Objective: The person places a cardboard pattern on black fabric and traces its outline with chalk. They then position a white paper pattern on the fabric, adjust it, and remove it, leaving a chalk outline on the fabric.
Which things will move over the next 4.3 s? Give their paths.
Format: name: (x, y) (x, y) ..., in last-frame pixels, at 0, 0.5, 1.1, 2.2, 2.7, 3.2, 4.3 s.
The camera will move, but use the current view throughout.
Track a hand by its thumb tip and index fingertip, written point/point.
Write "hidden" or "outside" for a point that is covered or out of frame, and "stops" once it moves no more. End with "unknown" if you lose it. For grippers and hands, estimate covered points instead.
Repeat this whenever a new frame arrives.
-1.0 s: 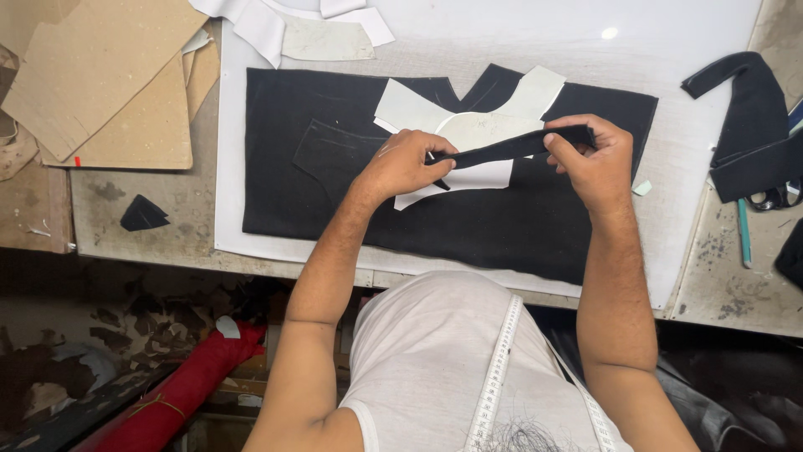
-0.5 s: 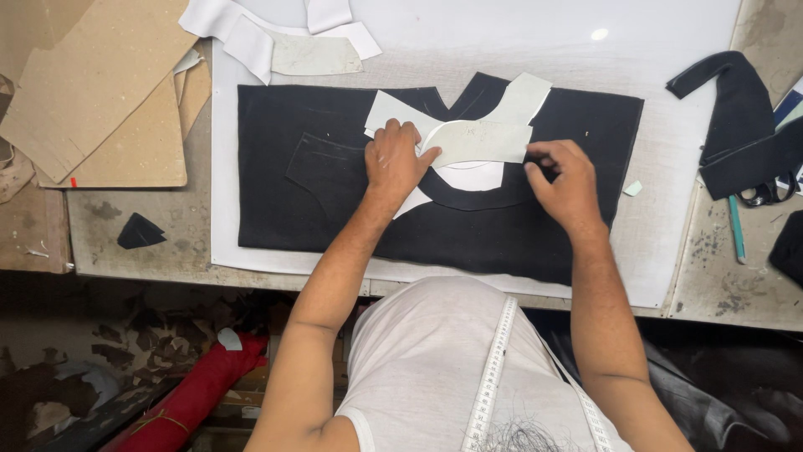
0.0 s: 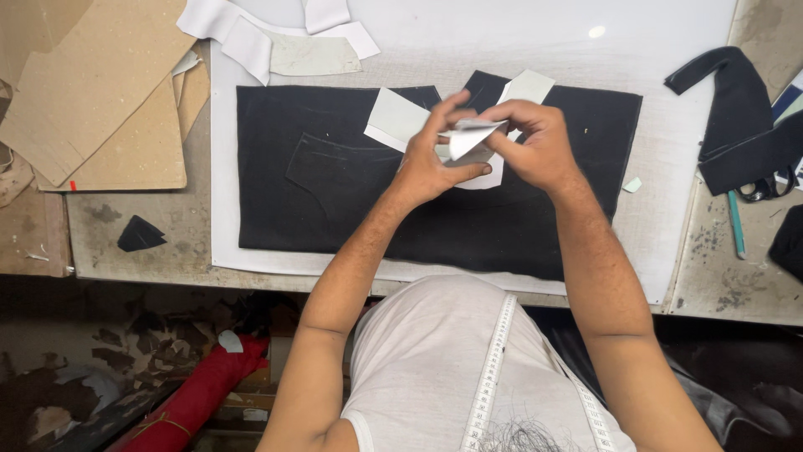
curved black fabric strip: (476, 199) (476, 199) (477, 198) (508, 159) hidden hidden hidden
bunch of off-white paper patterns: (473, 136) (486, 126) (493, 129) (533, 164) (536, 238) (528, 232) (621, 177)
left hand: (482, 165)/(461, 108) (462, 141)/(451, 113) (473, 142)/(464, 127) (501, 187)/(501, 170) (507, 244)/(509, 251) (511, 236)/(515, 233) unknown
right hand: (486, 129)/(480, 118) (542, 146)/(554, 128) (511, 204)/(513, 195) (522, 187)/(531, 168) (542, 268)/(549, 262) (517, 254)/(519, 225) (622, 185)/(642, 175)

